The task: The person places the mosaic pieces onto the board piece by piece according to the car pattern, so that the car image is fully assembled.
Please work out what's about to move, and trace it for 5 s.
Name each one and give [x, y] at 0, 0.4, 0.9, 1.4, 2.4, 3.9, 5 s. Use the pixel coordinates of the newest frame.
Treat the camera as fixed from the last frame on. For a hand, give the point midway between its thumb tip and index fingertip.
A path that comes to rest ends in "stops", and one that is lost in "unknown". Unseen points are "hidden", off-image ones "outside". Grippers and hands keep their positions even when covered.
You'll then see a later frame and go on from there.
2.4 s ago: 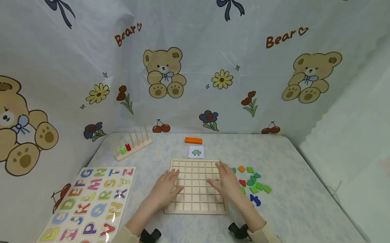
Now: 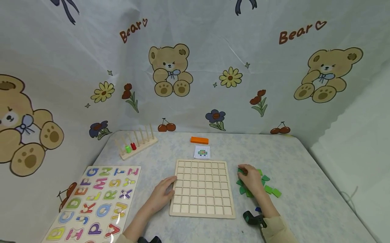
dark green quarter-circle tile: [240, 171] [234, 167] [222, 167] [212, 171] [209, 177] stops
right hand: [241, 170] [235, 167] [223, 168] [212, 171] [209, 176] [234, 163] [260, 169]

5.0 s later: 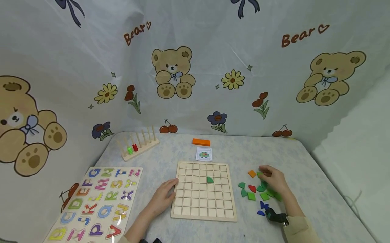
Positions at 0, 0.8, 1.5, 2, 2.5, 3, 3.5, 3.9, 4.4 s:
light green square tile: [260, 174] [260, 175] [260, 170] [249, 166] [228, 168] [212, 170] [204, 172] [204, 173] [204, 177]
right hand: [262, 172] [263, 174] [264, 170] [252, 167] [231, 169] [215, 170] [207, 172] [206, 174] [206, 177]

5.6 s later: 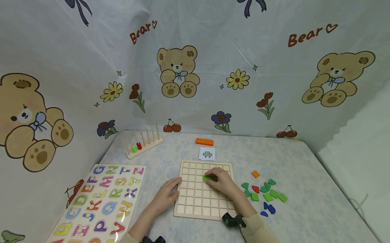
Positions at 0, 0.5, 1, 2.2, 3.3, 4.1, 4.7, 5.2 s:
dark green quarter-circle tile: [245, 186] [245, 186] [245, 186] [245, 184] [242, 177] [219, 168] [202, 170] [199, 173]
right hand: [208, 179] [217, 169] [245, 173] [250, 185] [246, 177] [223, 169] [206, 170] [203, 173]

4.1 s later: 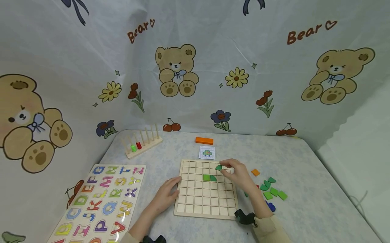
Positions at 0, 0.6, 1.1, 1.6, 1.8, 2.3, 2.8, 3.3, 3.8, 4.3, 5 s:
dark green quarter-circle tile: [219, 167] [202, 169] [199, 172] [200, 176] stops
right hand: [223, 168] [206, 169] [203, 172] [203, 175] [202, 176] [203, 177] [205, 173] [232, 171] [251, 186] [250, 192] [248, 192]

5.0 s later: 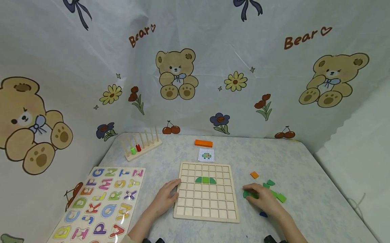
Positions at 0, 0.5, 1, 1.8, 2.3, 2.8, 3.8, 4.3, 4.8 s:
dark green quarter-circle tile: [246, 194] [246, 194] [245, 187] [219, 179] [203, 178] [194, 181] [190, 186] stops
right hand: [247, 194] [248, 194] [249, 187] [222, 179] [206, 179] [197, 181] [192, 186] stops

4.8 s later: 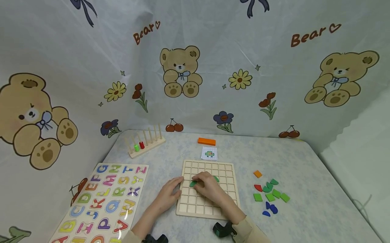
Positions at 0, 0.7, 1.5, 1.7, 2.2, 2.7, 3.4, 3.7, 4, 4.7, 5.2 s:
light green square tile: [285, 197] [285, 197] [285, 197] [285, 197] [285, 197] [285, 196] [286, 189] [276, 181] [254, 176] [214, 176] [203, 178]
right hand: [195, 183] [223, 168] [270, 174] [283, 180] [292, 193] [290, 197] [290, 191] [282, 183] [259, 178] [218, 177] [205, 180]

